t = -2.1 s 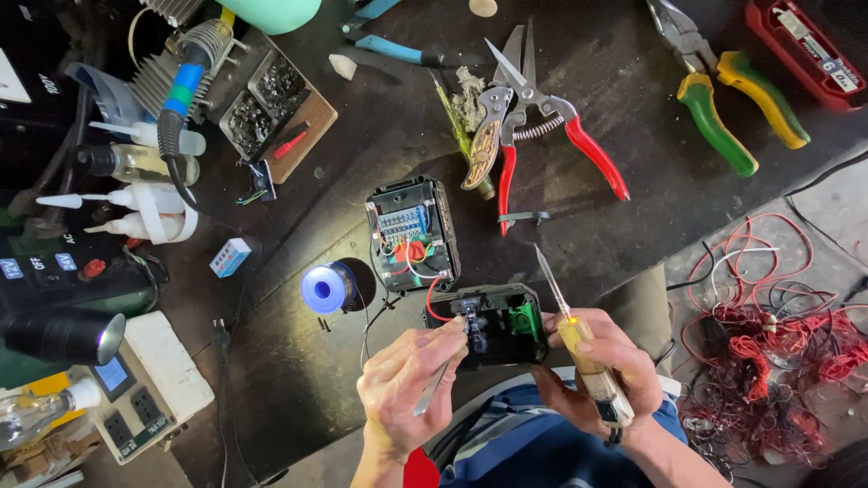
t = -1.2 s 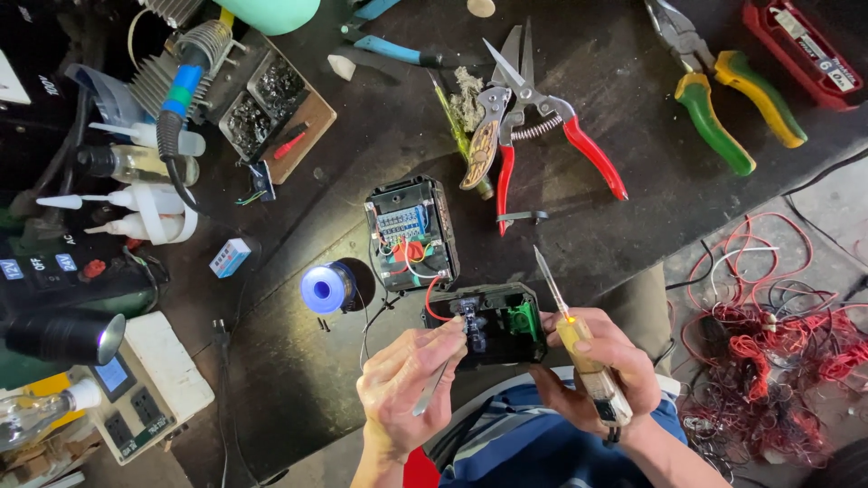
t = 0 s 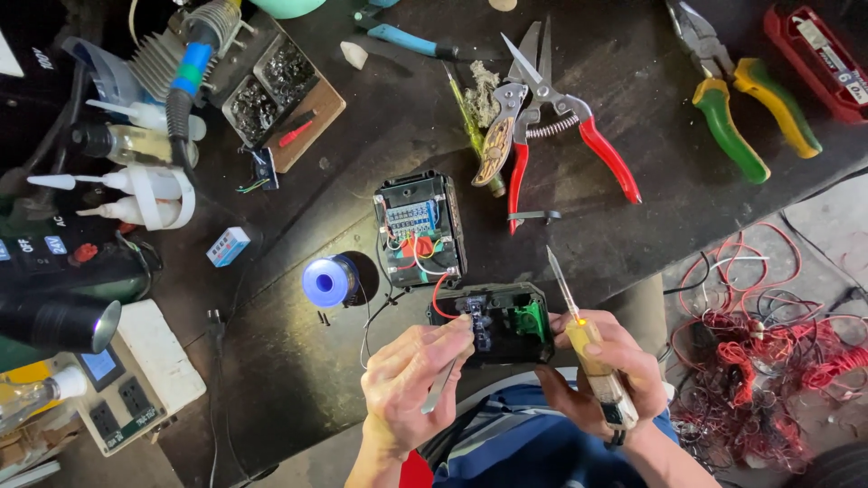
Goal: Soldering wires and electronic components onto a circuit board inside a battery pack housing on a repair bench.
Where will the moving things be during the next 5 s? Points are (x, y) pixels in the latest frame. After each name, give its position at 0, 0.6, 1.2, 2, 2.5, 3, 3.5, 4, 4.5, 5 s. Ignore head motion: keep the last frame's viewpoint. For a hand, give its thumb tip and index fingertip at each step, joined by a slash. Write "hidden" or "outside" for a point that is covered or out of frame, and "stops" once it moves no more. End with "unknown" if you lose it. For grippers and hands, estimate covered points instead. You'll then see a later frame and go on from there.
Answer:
metal tweezers: (441, 381) (425, 377) (439, 425) (444, 388) (448, 376) (447, 387) (455, 394) (463, 372) (455, 382) (424, 363)
black battery housing cover with small blue and green boards: (494, 324) (492, 328) (487, 324) (486, 321) (487, 320) (486, 319) (486, 318) (490, 316) (486, 319) (475, 322)
left hand: (451, 345)/(468, 341) (450, 354)/(454, 346) (422, 380)/(455, 378) (462, 347)/(447, 347) (457, 327)/(452, 327) (454, 335)/(446, 343) (435, 346)/(442, 351) (441, 329)/(445, 337) (450, 334)/(453, 334) (437, 345)/(433, 339)

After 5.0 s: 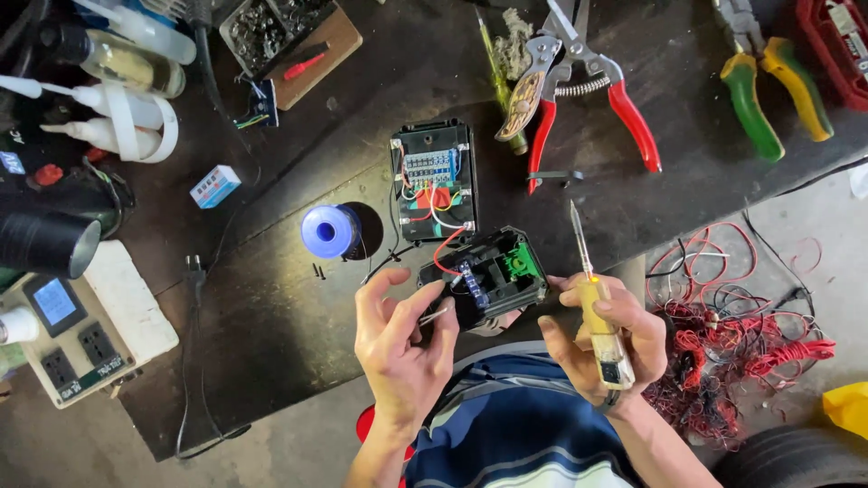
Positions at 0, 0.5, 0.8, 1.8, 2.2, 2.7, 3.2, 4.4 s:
yellow-handled soldering iron: (597, 304) (587, 293) (582, 291) stops
metal tweezers: (430, 317) (432, 314) (440, 316) (367, 387) (397, 353) (408, 344) (410, 347) (404, 329)
left hand: (443, 300)/(442, 293) (450, 296)/(448, 288) (446, 292)/(456, 287) (379, 386)/(410, 353) (419, 336)/(429, 329) (423, 325)/(439, 319) (427, 324)/(443, 321) (431, 308)/(446, 311)
right hand: (546, 324)/(600, 309) (537, 306)/(592, 295) (534, 301)/(589, 295) (527, 303)/(577, 297) (527, 304)/(577, 295) (528, 303)/(576, 294) (528, 303)/(576, 293) (525, 293)/(569, 289)

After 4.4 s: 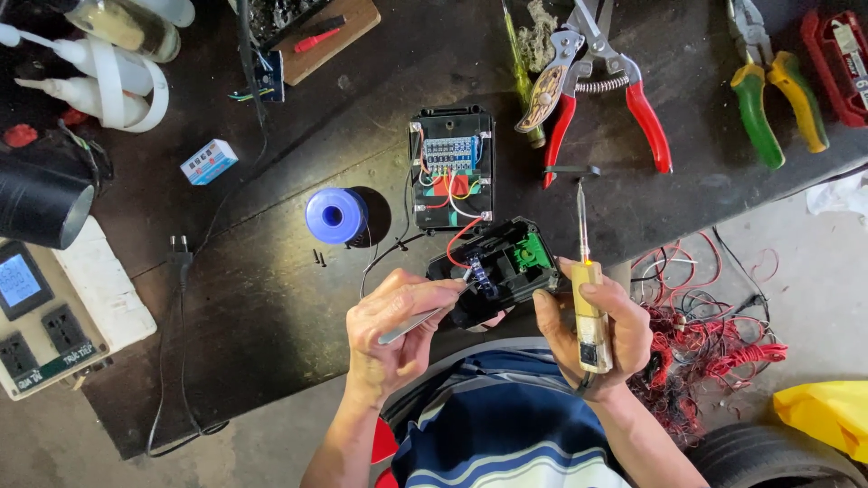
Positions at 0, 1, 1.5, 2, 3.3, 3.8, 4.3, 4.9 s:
yellow-handled soldering iron: (589, 287) (612, 348) (596, 277) (574, 263) (578, 263) (579, 265) (578, 271) (579, 277)
metal tweezers: (419, 319) (408, 335) (415, 334) (415, 333) (413, 331) (413, 330) (412, 325) (380, 326)
left hand: (448, 298)/(463, 301) (432, 310)/(404, 310) (429, 312)/(452, 309) (433, 308)/(451, 308) (436, 321)/(458, 310) (437, 321)/(457, 310) (440, 310)/(455, 306) (419, 315)/(426, 307)
right hand: (535, 287)/(581, 283) (640, 404)/(593, 345) (588, 282)/(571, 264) (564, 265)/(559, 258) (567, 268)/(556, 254) (563, 271)/(551, 257) (560, 280)/(555, 266) (562, 292)/(563, 279)

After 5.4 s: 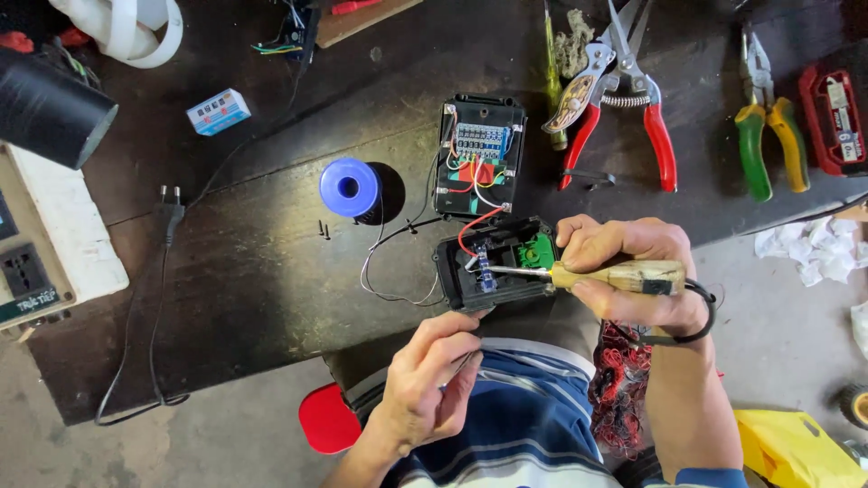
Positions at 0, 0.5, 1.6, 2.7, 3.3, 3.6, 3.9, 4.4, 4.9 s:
metal tweezers: (458, 363) (446, 369) (296, 269) stops
strand of solder wire: (366, 285) (366, 285) (350, 276) (395, 267) stops
left hand: (473, 356)/(478, 344) (466, 364)/(474, 350) (398, 306)/(409, 306) (473, 288)/(473, 286) stops

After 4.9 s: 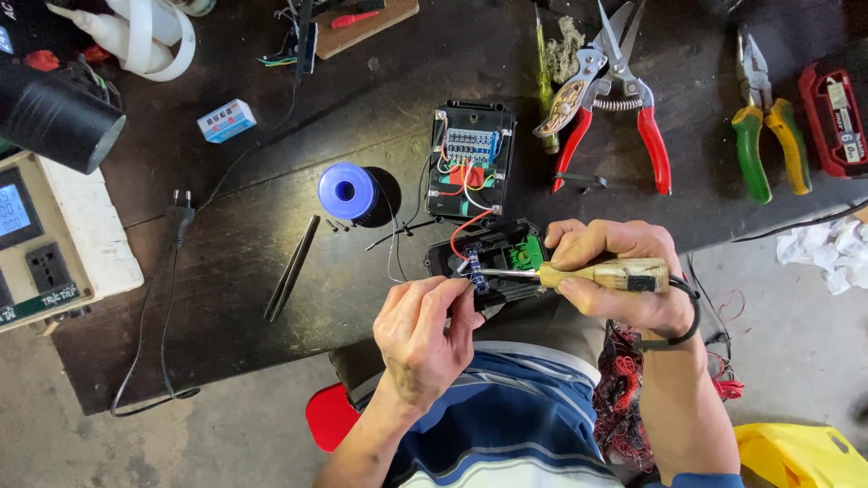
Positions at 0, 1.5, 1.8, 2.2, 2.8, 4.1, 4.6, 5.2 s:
metal tweezers: (292, 268) (303, 350) (430, 341) (423, 320) stops
strand of solder wire: (389, 267) (349, 274) stops
left hand: (467, 286)/(467, 289) (329, 419)/(327, 334) (461, 321)/(458, 316) (442, 307)/(450, 298) stops

